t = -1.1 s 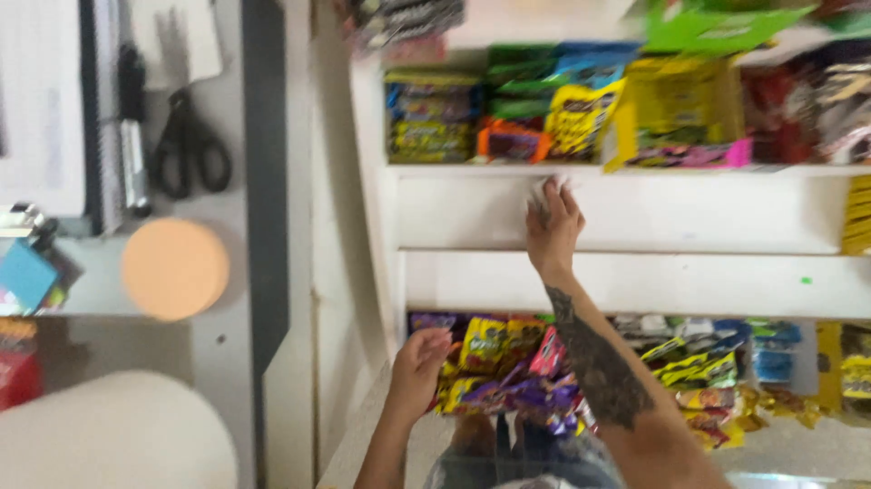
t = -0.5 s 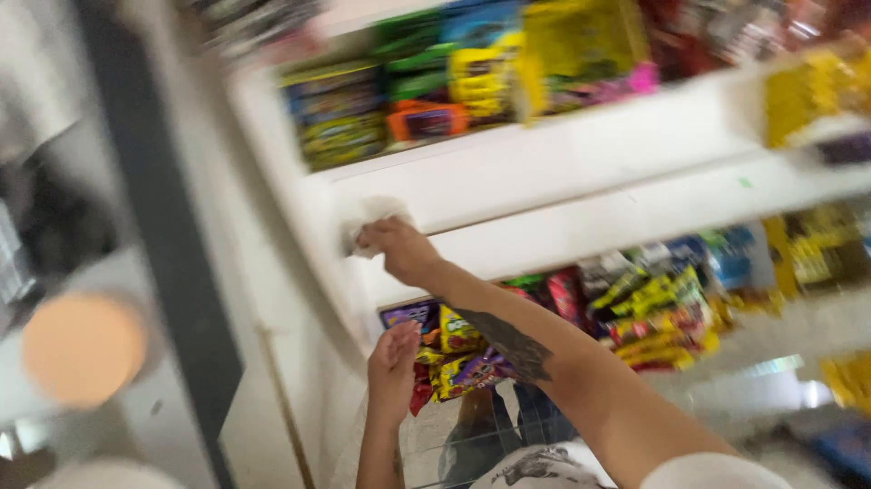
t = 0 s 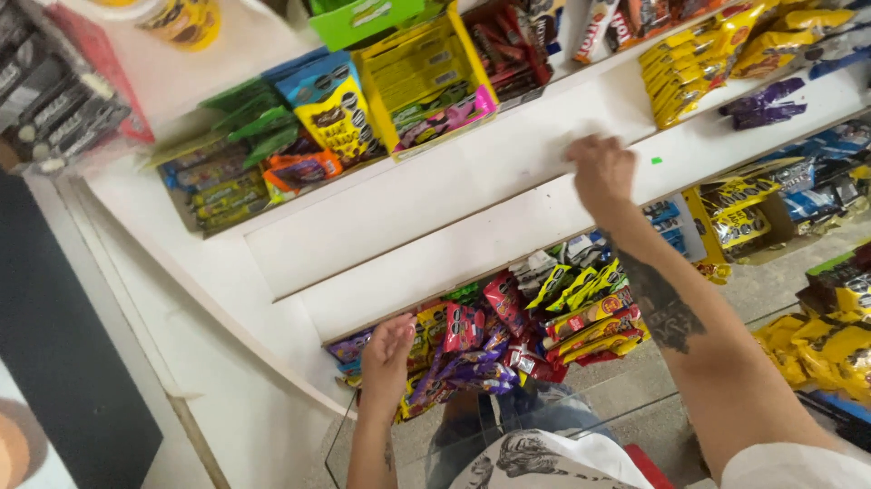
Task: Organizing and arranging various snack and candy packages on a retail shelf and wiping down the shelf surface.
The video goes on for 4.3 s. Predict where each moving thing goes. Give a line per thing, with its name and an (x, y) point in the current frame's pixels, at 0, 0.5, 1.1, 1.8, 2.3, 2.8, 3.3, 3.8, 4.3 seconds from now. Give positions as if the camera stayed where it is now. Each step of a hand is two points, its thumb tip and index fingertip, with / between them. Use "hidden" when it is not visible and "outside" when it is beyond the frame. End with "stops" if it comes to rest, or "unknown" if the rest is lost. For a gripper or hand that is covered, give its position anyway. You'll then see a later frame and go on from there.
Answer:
crumpled white wiping cloth: (577, 147) (570, 159) (615, 163) (671, 168) (646, 151) (700, 154) (656, 137) (638, 141) (690, 189)
left hand: (409, 329)/(412, 321) (435, 321)/(434, 316) (432, 328)/(430, 316) (426, 334)/(424, 330) (437, 326)/(435, 322) (427, 339)/(426, 334) (438, 335)/(437, 329) (440, 334)/(438, 328) (440, 341)/(437, 336)
right hand: (597, 170)/(570, 161) (604, 165)/(577, 157) (570, 162)/(566, 158) (675, 169)/(678, 162) (672, 160)/(657, 132) (705, 154)/(700, 138) (670, 147)/(662, 116) (652, 154)/(643, 127) (713, 157)/(692, 163)

